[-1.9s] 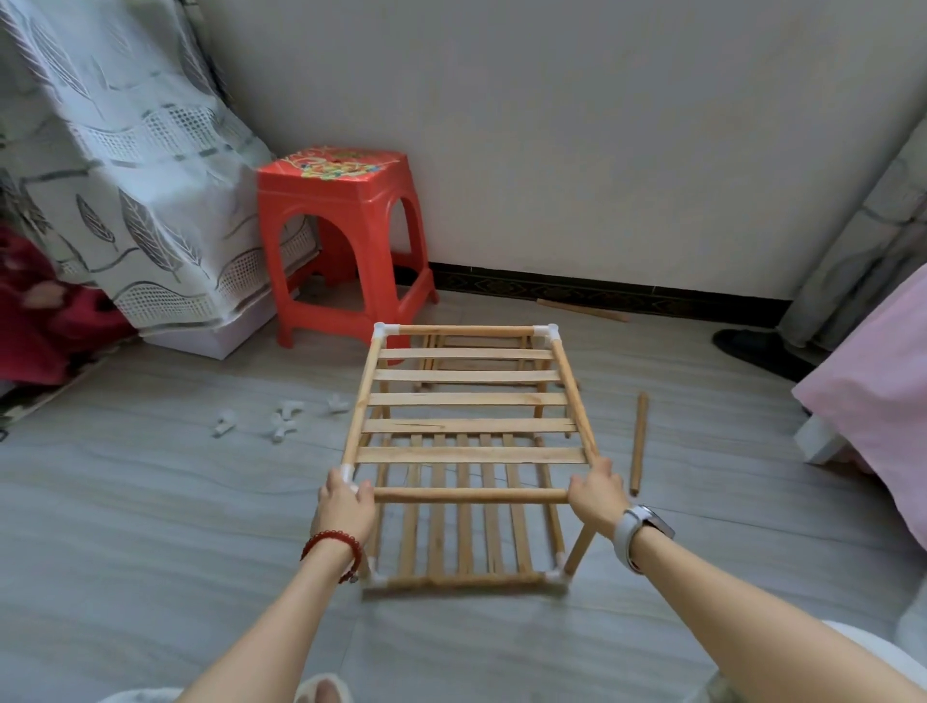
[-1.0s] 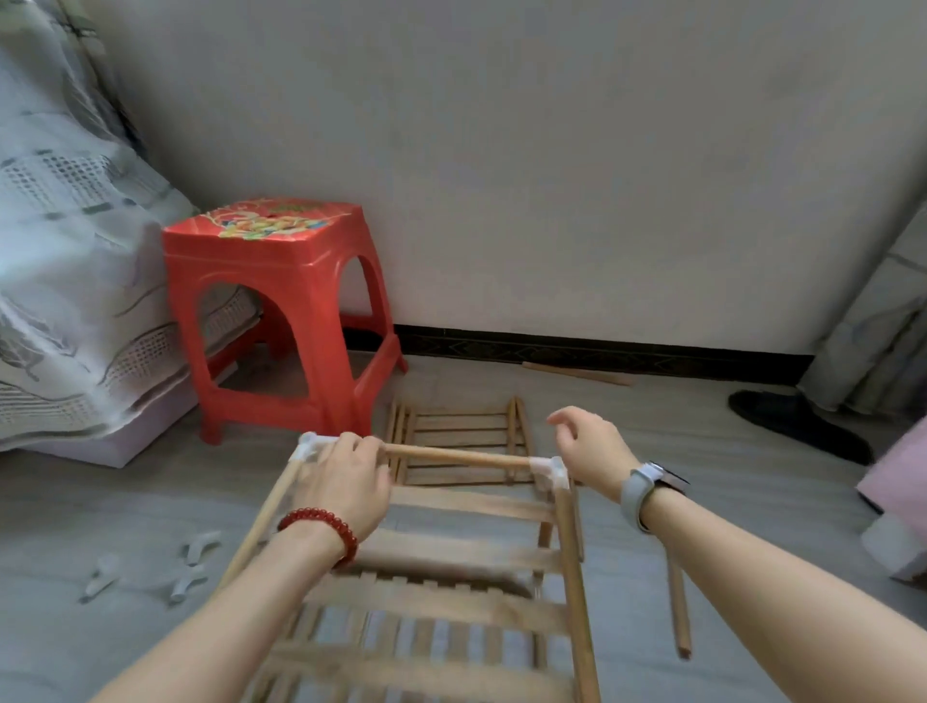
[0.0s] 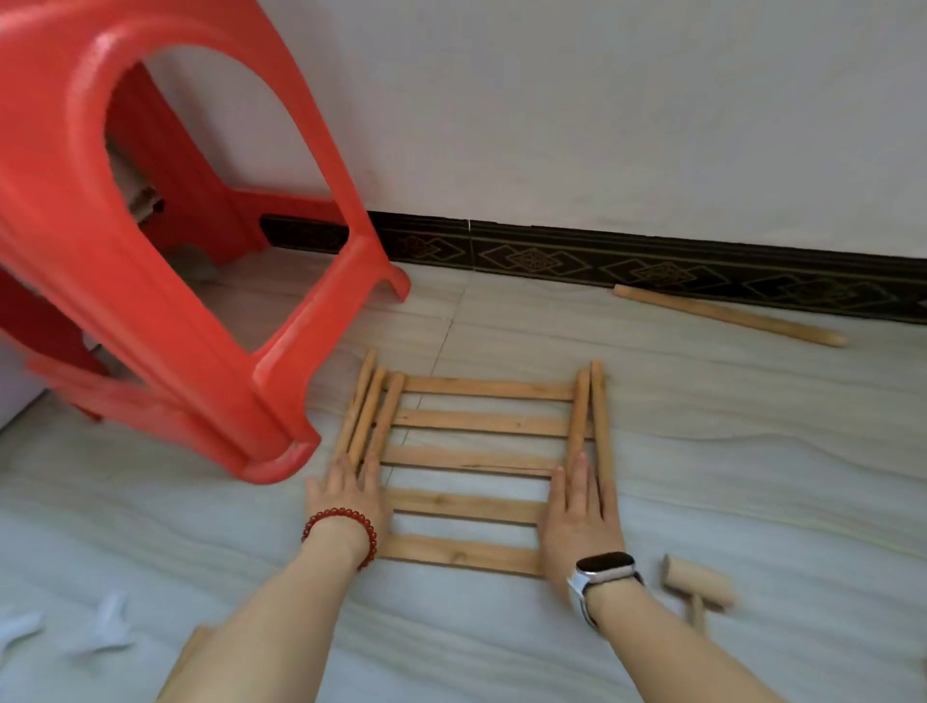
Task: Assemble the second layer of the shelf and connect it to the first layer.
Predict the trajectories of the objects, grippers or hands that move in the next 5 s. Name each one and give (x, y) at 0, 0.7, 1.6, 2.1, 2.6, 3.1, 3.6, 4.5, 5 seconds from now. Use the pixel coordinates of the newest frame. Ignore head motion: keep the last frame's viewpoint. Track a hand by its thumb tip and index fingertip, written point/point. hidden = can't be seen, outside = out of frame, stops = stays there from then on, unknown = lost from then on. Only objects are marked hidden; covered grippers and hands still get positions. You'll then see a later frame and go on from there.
round wooden rod: (577, 442) (544, 447) hidden hidden hidden hidden hidden hidden hidden
round wooden rod: (380, 438) (433, 353) hidden hidden hidden hidden hidden hidden hidden
round wooden rod: (361, 432) (427, 335) hidden hidden hidden hidden hidden hidden hidden
left hand: (378, 485)/(370, 436) (420, 388)/(404, 389) unknown
right hand: (561, 521)/(565, 489) (587, 511)/(573, 466) unknown

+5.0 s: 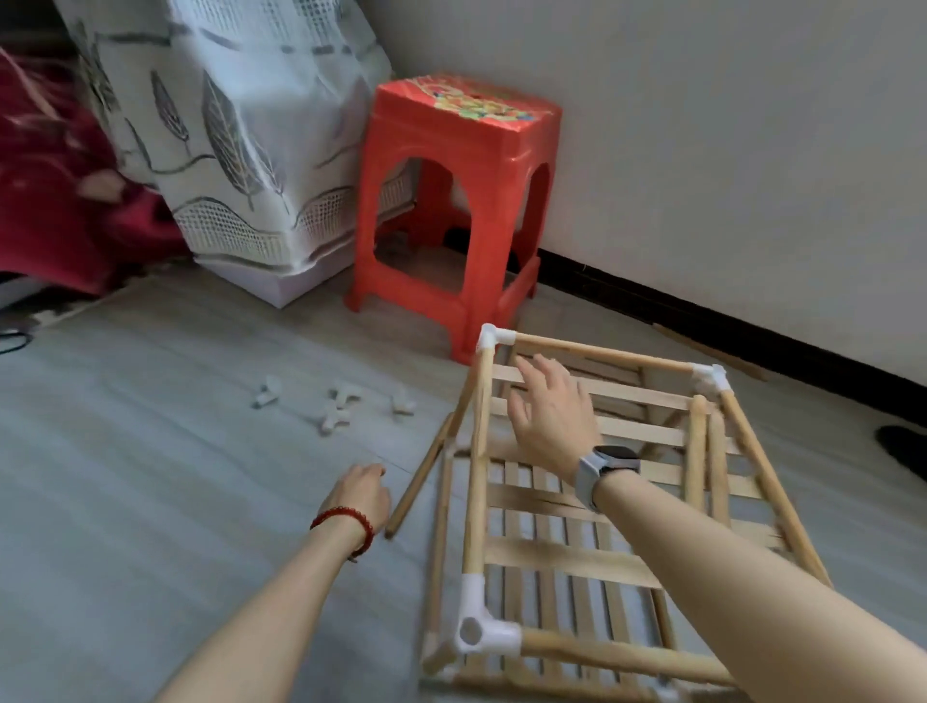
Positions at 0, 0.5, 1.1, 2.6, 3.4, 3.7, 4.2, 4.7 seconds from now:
wooden slatted shelf frame: (608, 507) (608, 507) (608, 507) (608, 507) (608, 507) (614, 509) (633, 525) (574, 572)
round wooden rod: (420, 475) (424, 471) (538, 361) (554, 526) (535, 555) (530, 540) (527, 567) (320, 375)
left hand: (382, 481)/(378, 464) (403, 513)/(396, 502) (464, 494)/(472, 476) (427, 597)/(432, 556) (661, 452)/(646, 511) (629, 372)/(614, 480) (607, 391)/(601, 517) (396, 378)/(268, 330)
right hand: (513, 388)/(517, 354) (511, 398)/(513, 368) (535, 328)/(530, 333) (515, 515)/(576, 565) (465, 591)/(477, 523) (622, 557)/(620, 512) (648, 603)/(653, 532) (496, 625)/(509, 586)

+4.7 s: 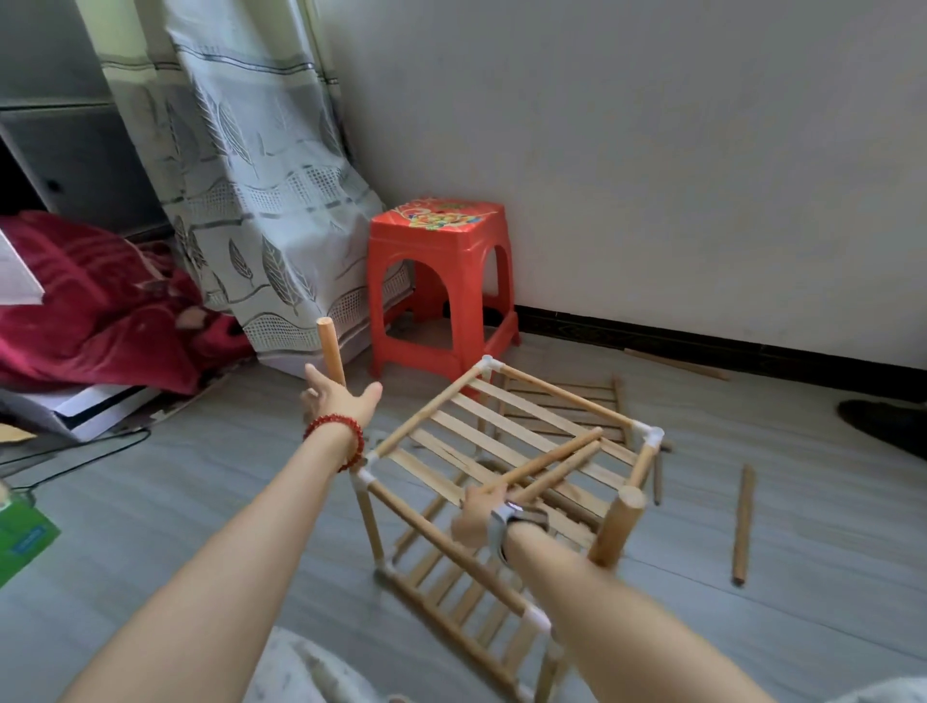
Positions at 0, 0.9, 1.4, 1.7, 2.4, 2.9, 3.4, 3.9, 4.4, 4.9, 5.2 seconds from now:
wooden slatted shelf frame: (500, 486) (567, 485) (553, 489) (534, 489) (465, 484) (455, 494) (520, 475) (525, 485) stops
round wooden rod: (547, 478) (547, 478) (547, 478) (547, 478) (547, 478) (389, 478) (474, 426) (533, 464) (746, 445) (811, 490) (801, 487)
round wooden rod: (539, 461) (539, 461) (539, 461) (539, 461) (539, 461) (401, 494) (475, 439) (546, 423) (499, 410) (508, 441) (534, 453)
round wooden rod: (339, 391) (607, 310) stops
left hand: (377, 381)/(309, 367) (658, 175)/(640, 124) (671, 476)/(651, 439) (607, 512)/(611, 471) (377, 527)/(431, 494) (440, 507)/(393, 460) (459, 460)/(457, 425) (528, 452)/(529, 456) (528, 418)/(524, 447) (540, 420)/(554, 458) (570, 440)/(567, 473)
right hand: (456, 522)/(470, 510) (717, 274)/(695, 286) (787, 442)/(760, 434) (686, 480)/(651, 456) (500, 596)/(506, 613) (511, 547)/(488, 518) (523, 516)/(514, 501) (558, 415)/(551, 410) (723, 386)/(738, 417) (757, 436)/(772, 459) (730, 450)/(744, 468)

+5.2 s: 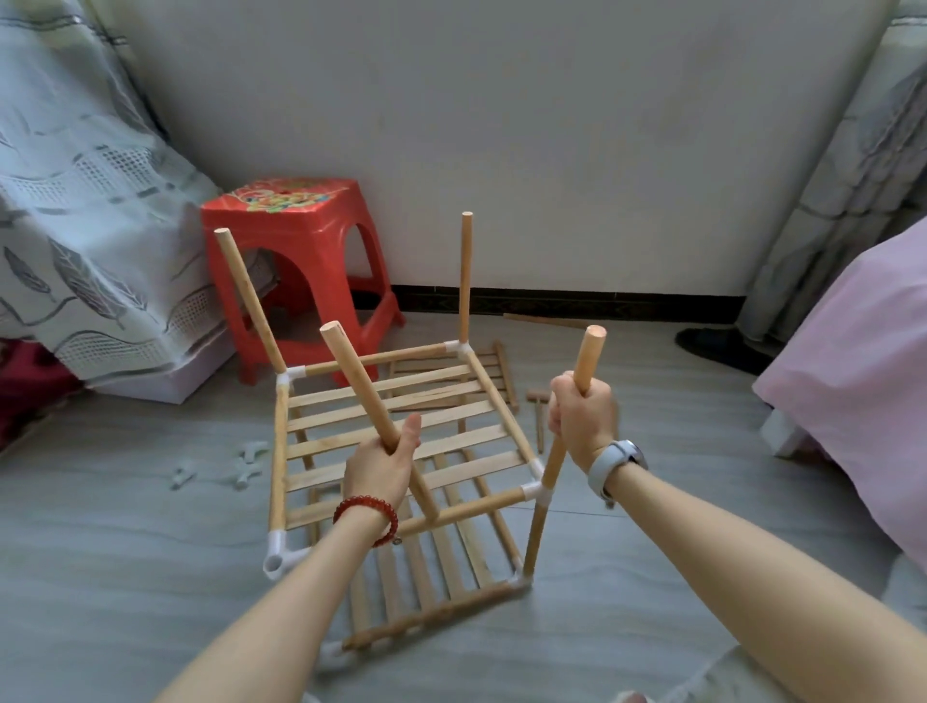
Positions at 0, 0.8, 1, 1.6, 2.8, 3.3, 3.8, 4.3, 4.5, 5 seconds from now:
wooden slatted shelf frame: (406, 457) (384, 447) (388, 443) (386, 445) (413, 434) (413, 427) (431, 413) stops
round wooden rod: (571, 409) (461, 408) stops
round wooden rod: (385, 428) (131, 501) (107, 509) (134, 476) (225, 457) (221, 452) (263, 422) (248, 432) stops
left hand: (412, 407)/(419, 439) (192, 472)/(199, 499) (180, 480)/(179, 508) (190, 469)/(193, 492) (263, 458)/(275, 489) (273, 429)/(277, 444) (310, 400)/(315, 415) (93, 541)/(104, 531) (46, 573)/(50, 559) (174, 518)/(172, 494)
right hand: (557, 387)/(564, 401) (377, 531)/(366, 498) (357, 550)/(335, 498) (385, 519)/(361, 505) (428, 497)/(385, 476) (440, 496)/(383, 479) (453, 469)/(421, 438) (222, 551)/(221, 549) (179, 531)/(177, 518) (258, 462)/(256, 448)

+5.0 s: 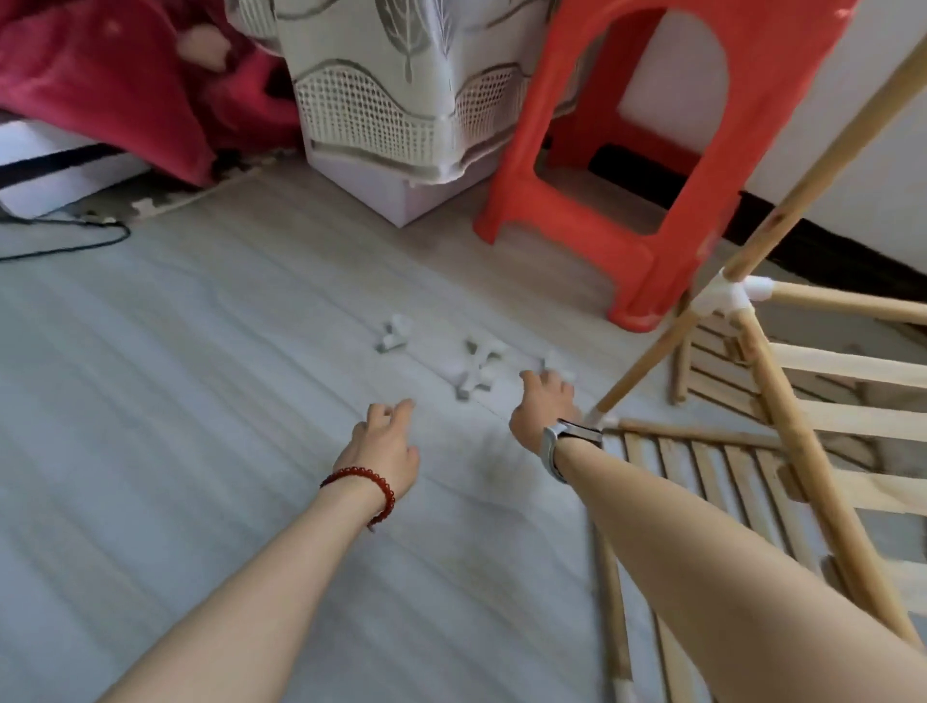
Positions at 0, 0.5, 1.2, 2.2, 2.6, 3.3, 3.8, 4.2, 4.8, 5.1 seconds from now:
white plastic corner connector: (472, 383) (467, 385) (344, 446) hidden hidden hidden hidden hidden hidden hidden
white plastic corner connector: (556, 367) (551, 388) (465, 508) hidden hidden hidden hidden hidden hidden hidden
left hand: (409, 437)/(409, 393) (473, 409)/(486, 389) (339, 428)/(324, 377) unknown
right hand: (531, 405)/(524, 374) (545, 401)/(534, 382) (476, 491)/(475, 503) unknown

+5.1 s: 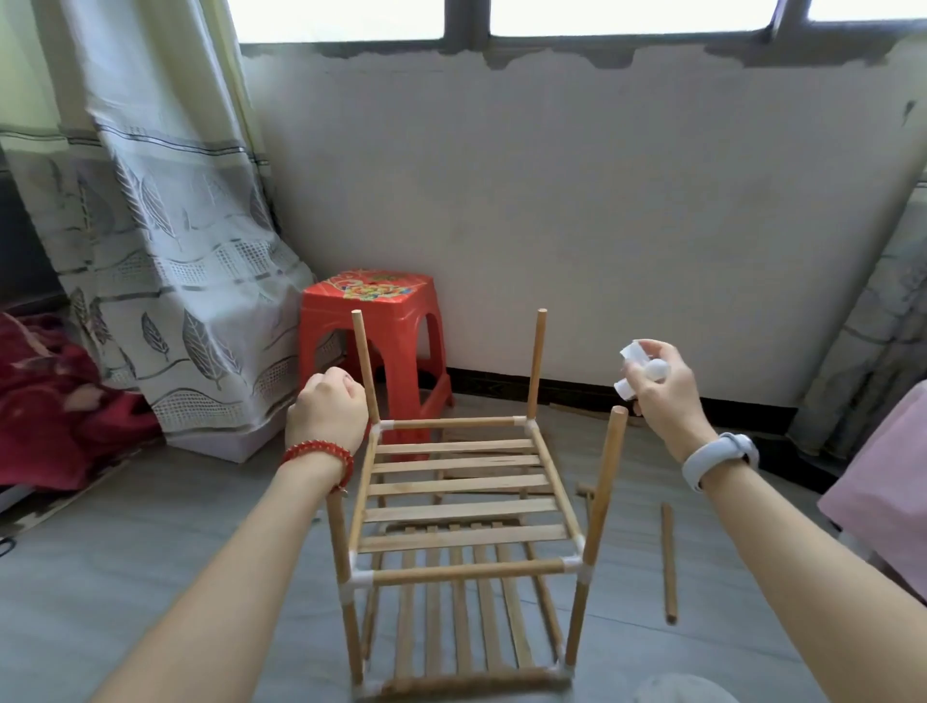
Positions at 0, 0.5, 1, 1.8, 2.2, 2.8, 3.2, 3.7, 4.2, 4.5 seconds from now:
white plastic corner connector: (330, 394) (343, 396) (343, 397) (341, 402) (347, 409) (337, 400) (336, 410) (336, 405) hidden hidden
white plastic corner connector: (640, 370) (614, 382) (626, 391) (608, 402) (623, 404) (614, 403) (614, 403) hidden hidden hidden
left hand: (337, 375)/(346, 386) (355, 368)/(355, 388) (350, 371)/(353, 390) (349, 373)/(354, 388) (367, 393)/(350, 362) (347, 405)/(355, 372) (358, 419)/(346, 364) (108, 503)/(120, 478) (160, 610)/(151, 590) (198, 610)/(184, 601)
right hand: (625, 355)/(630, 342) (612, 384)/(597, 356) (620, 392)/(613, 364) (605, 402)/(607, 377) (577, 429)/(586, 395) (525, 452)/(518, 423) (477, 427)/(459, 393) (197, 491)/(172, 481) (252, 542)/(265, 521) (273, 523)/(289, 500)

